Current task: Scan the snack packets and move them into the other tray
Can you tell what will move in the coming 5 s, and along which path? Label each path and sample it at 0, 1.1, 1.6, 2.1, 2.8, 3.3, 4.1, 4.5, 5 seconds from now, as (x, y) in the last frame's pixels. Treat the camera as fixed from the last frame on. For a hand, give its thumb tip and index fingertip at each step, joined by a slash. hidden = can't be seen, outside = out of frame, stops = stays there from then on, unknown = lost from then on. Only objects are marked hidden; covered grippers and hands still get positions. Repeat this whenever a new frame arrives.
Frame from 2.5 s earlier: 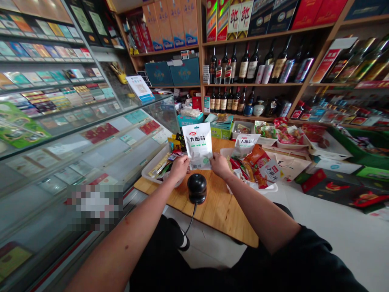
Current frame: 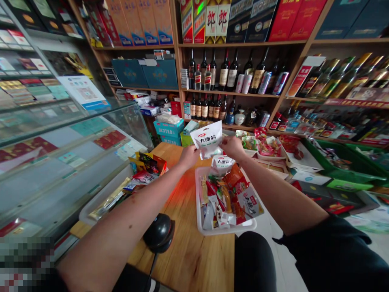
white snack pouch with black lettering: (208, 140) (208, 157) (210, 164) stops
left hand: (202, 150)/(204, 150) (202, 164)/(203, 164) (204, 163)/(203, 161) (197, 164)/(197, 159) (169, 182)/(169, 180) (157, 186)/(158, 184) (118, 221)/(120, 216) (120, 222)/(124, 218) (105, 219)/(109, 222)
right hand: (221, 145)/(221, 146) (220, 156)/(221, 155) (220, 154)/(218, 154) (221, 148)/(221, 148) (230, 164)/(230, 166) (230, 159)/(229, 151) (182, 204)/(180, 195) (131, 252)/(126, 249) (125, 253)/(120, 253)

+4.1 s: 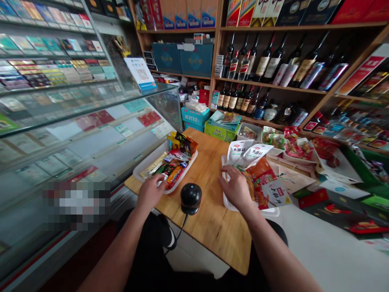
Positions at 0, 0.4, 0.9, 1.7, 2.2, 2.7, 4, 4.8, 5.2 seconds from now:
small orange snack packet: (174, 174) (174, 174) (174, 174) (183, 174) (190, 159) (195, 159) (205, 161) (248, 173) hidden
left hand: (166, 180)/(166, 178) (165, 182)/(166, 181) (157, 177)/(158, 180) (169, 185)/(169, 185) (182, 175)/(182, 174) (188, 170)/(187, 173) (197, 170)/(197, 172) (238, 153)/(239, 152) (194, 160)/(194, 157)
right hand: (221, 177)/(219, 171) (183, 201)/(180, 198) (180, 200)/(176, 199) (183, 188)/(184, 193) (192, 174)/(196, 180) (199, 172)/(202, 176) (211, 173)/(213, 179) (246, 175)/(245, 182) (267, 196)/(261, 198)

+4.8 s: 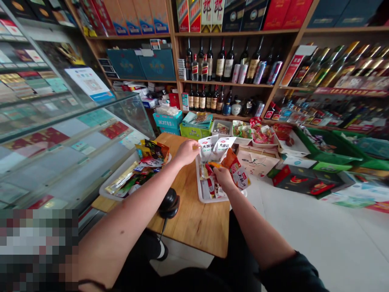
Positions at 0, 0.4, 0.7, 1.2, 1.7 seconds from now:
left hand: (200, 149)/(201, 148) (155, 164)/(156, 161) (123, 202)/(125, 198) (113, 246)/(117, 243) (110, 211)/(113, 206)
right hand: (213, 168)/(213, 174) (230, 182)/(228, 185) (241, 199)/(239, 202) (238, 215)/(236, 216) (221, 209)/(222, 208)

